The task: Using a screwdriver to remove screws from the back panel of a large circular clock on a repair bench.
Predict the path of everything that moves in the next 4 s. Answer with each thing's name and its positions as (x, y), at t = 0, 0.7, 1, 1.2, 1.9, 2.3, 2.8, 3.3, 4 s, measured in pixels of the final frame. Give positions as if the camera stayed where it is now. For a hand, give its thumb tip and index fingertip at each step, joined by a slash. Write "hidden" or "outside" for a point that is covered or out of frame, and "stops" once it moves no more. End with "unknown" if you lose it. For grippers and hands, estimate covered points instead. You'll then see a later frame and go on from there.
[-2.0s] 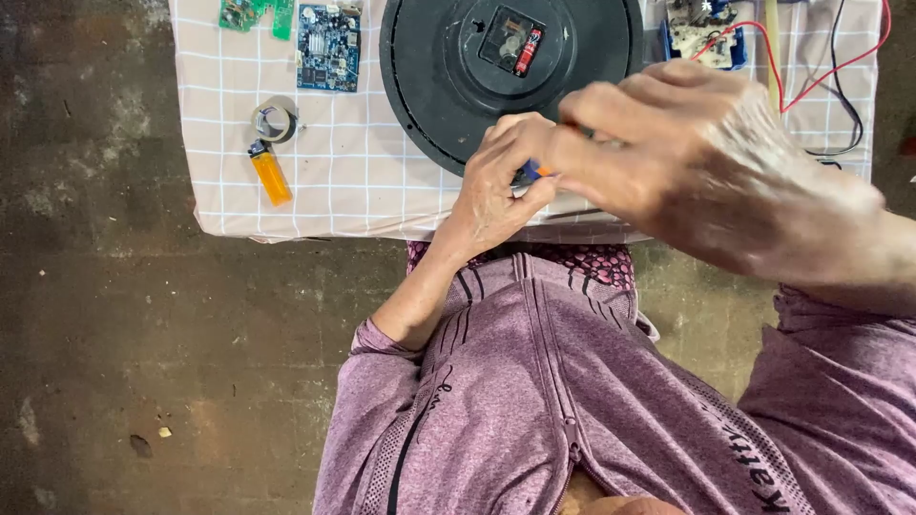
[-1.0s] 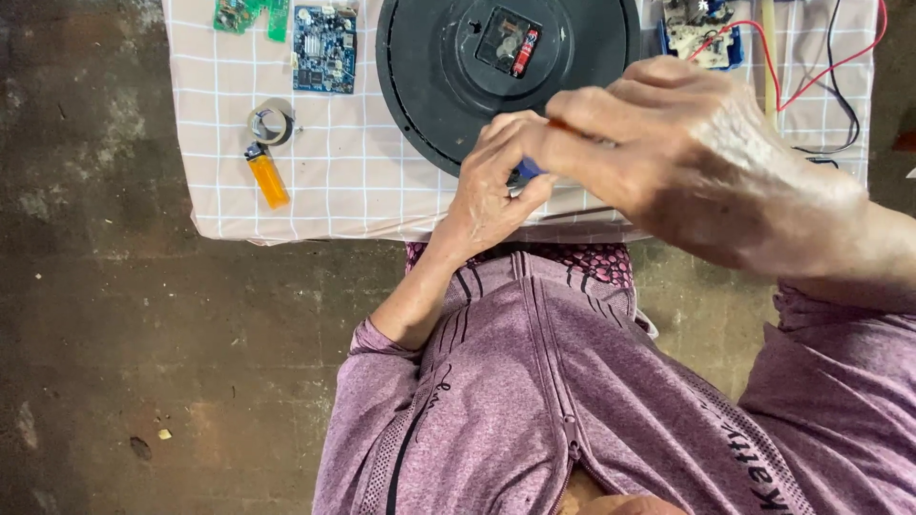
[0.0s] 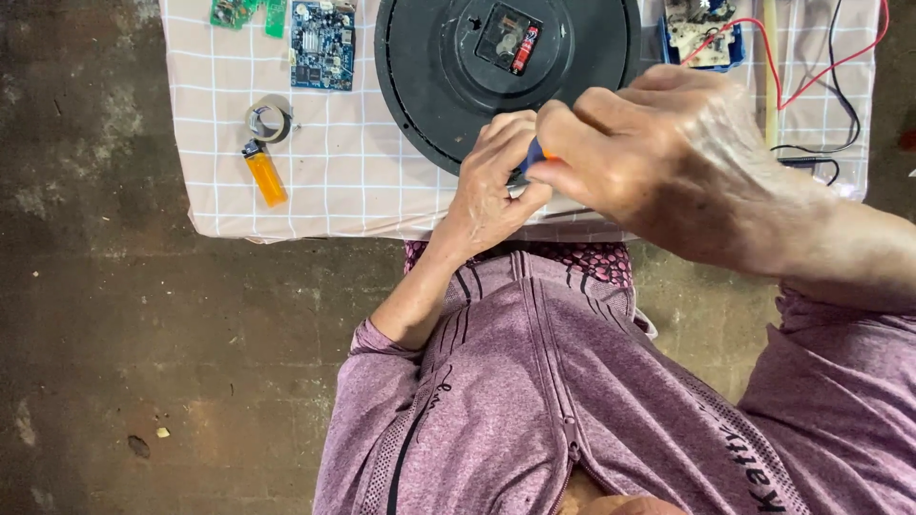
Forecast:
blue and orange screwdriver: (535, 154) (539, 156) (530, 167) (534, 166) (524, 175) (534, 167) (540, 151) (538, 161) (541, 166)
right hand: (516, 154)/(571, 133) (542, 132)/(525, 138) (551, 152)/(521, 124) (561, 115)/(533, 131) (547, 141)/(512, 133) (549, 130)/(531, 124) (561, 126)/(516, 134) (557, 131)/(521, 137) (518, 165)/(533, 130)

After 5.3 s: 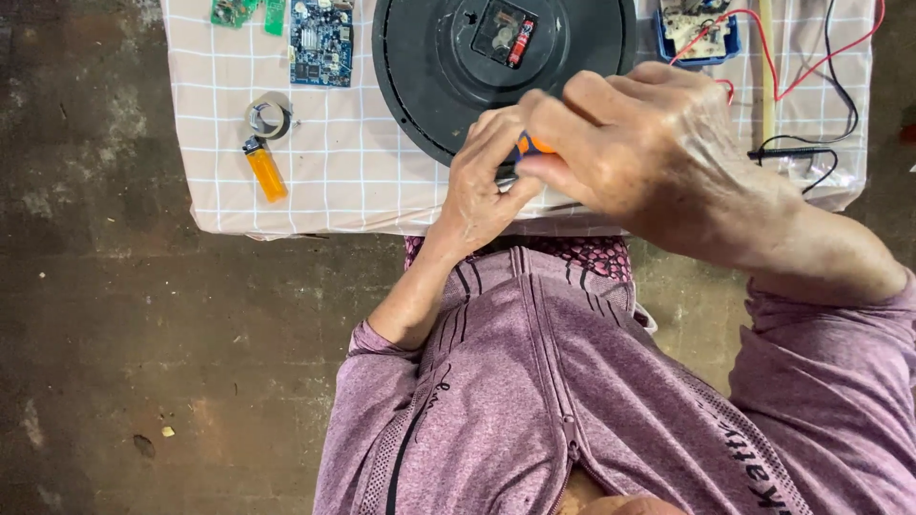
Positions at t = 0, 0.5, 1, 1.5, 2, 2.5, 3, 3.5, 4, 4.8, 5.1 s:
blue and orange screwdriver: (531, 145) (540, 163) (552, 133) (539, 143) (537, 121) (550, 108) (532, 125) (559, 114) (561, 127) (532, 160) (524, 168)
left hand: (533, 163)/(537, 130) (535, 184)/(538, 142) (532, 176)/(533, 138) (532, 174)/(542, 135) (536, 170)/(539, 120) (547, 142)/(550, 112) (546, 151)/(551, 110) (546, 148)/(551, 113) (547, 158)/(558, 127) (541, 179)/(541, 142) (536, 180)/(543, 145)
right hand: (505, 150)/(551, 128) (527, 180)/(517, 124) (556, 160)/(516, 142) (555, 137)/(533, 124) (520, 146)/(549, 110) (551, 99)/(561, 78) (546, 101)/(543, 99) (539, 134)/(598, 113) (541, 146)/(595, 130) (527, 168)/(546, 144) (553, 156)/(527, 148)

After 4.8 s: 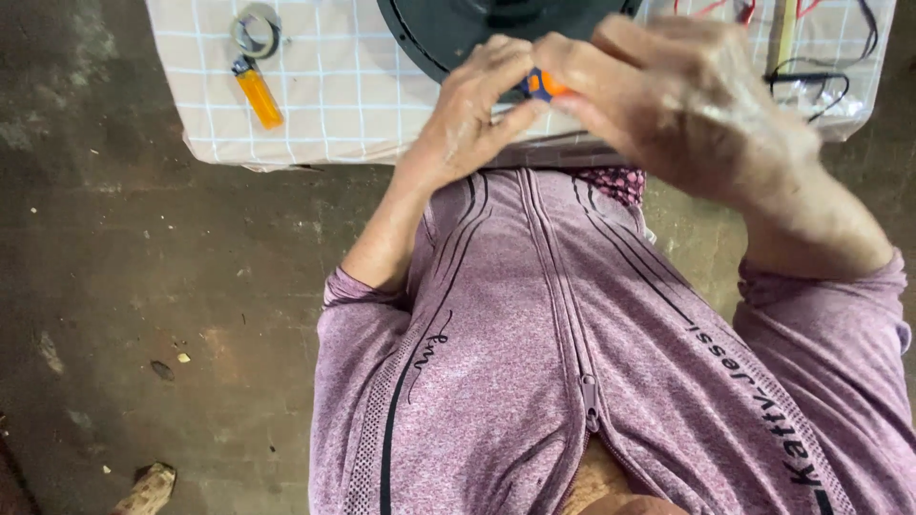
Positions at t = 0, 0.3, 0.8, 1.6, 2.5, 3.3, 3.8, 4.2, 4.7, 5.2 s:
blue and orange screwdriver: (542, 84) (535, 93) (539, 78) (573, 61) (554, 72) (535, 69) (558, 62) stops
left hand: (549, 106)/(551, 65) (545, 107)/(552, 68) (561, 109)/(573, 61) (563, 108)/(573, 65) (562, 107)/(570, 65) (554, 102)/(564, 53) (563, 108)/(576, 54) (564, 93)/(570, 42) (575, 92)/(571, 65) (573, 95)/(570, 67)
right hand: (538, 94)/(558, 67) (565, 80)/(539, 72) (572, 68)/(573, 70) (572, 83)/(556, 61) (612, 42)/(568, 60) (563, 82)/(556, 38) (542, 93)/(604, 54) (545, 75)/(588, 35) (562, 71)/(580, 46) (564, 74)/(573, 59)

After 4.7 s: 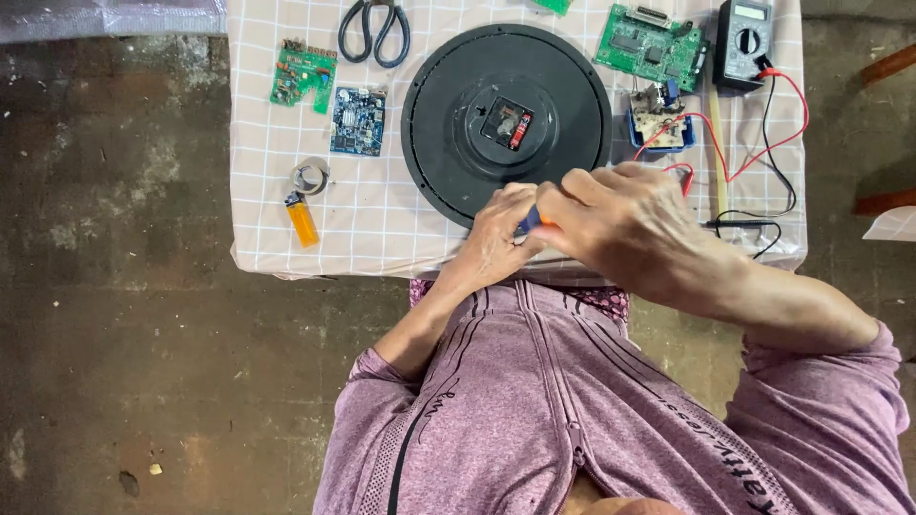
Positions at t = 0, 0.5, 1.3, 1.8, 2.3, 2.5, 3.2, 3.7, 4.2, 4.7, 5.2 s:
right hand: (541, 224)/(552, 209) (542, 226)/(547, 217) (544, 216)/(533, 206) (553, 202)/(541, 206) (525, 223)/(549, 207) (539, 216)/(536, 203) (523, 231)/(555, 209) (524, 233)/(542, 202) (542, 213)/(531, 209) (549, 209)/(535, 213) (536, 234)/(538, 216)

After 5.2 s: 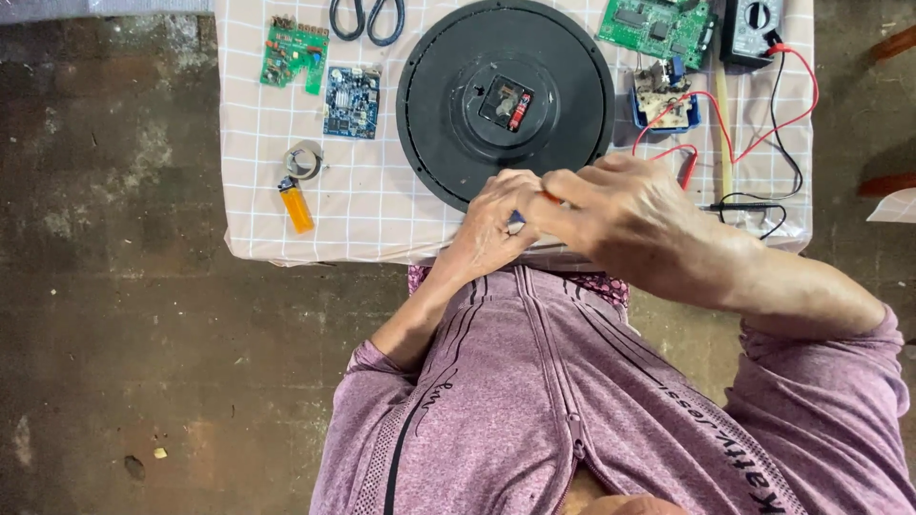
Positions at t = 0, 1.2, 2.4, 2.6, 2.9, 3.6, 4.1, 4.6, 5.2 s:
blue and orange screwdriver: (530, 210) (524, 200) (525, 201) (509, 216) (521, 204) (518, 217) (520, 214) (518, 219) (526, 214)
left hand: (544, 224)/(548, 199) (534, 214)/(537, 205) (535, 216)/(541, 194) (535, 219)/(537, 196) (535, 220)/(538, 202) (536, 221)/(540, 196) (546, 230)/(536, 183) (540, 222)/(540, 194) (541, 230)/(546, 189)
right hand: (535, 220)/(538, 201) (548, 199)/(511, 191) (530, 210)/(512, 200) (522, 214)/(531, 202) (538, 198)/(510, 199) (529, 211)/(540, 201) (531, 213)/(533, 191) (533, 212)/(547, 208) (519, 224)/(550, 199)

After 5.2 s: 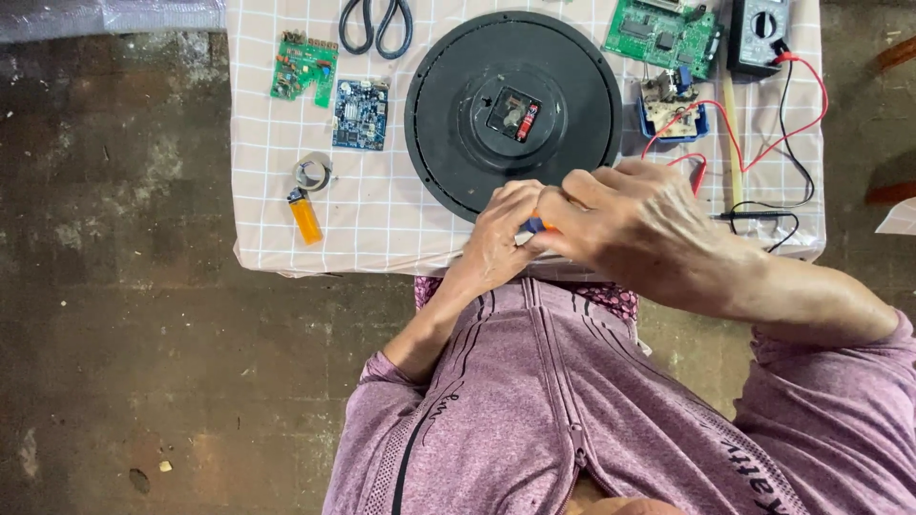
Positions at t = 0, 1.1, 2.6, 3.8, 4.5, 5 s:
blue and orange screwdriver: (535, 226) (545, 212) (548, 212) (540, 213) (527, 218) (523, 223)
right hand: (529, 236)/(559, 211) (546, 210)/(546, 213) (546, 219)/(535, 214) (547, 220)/(530, 211) (521, 233)/(557, 215) (521, 231)/(532, 207)

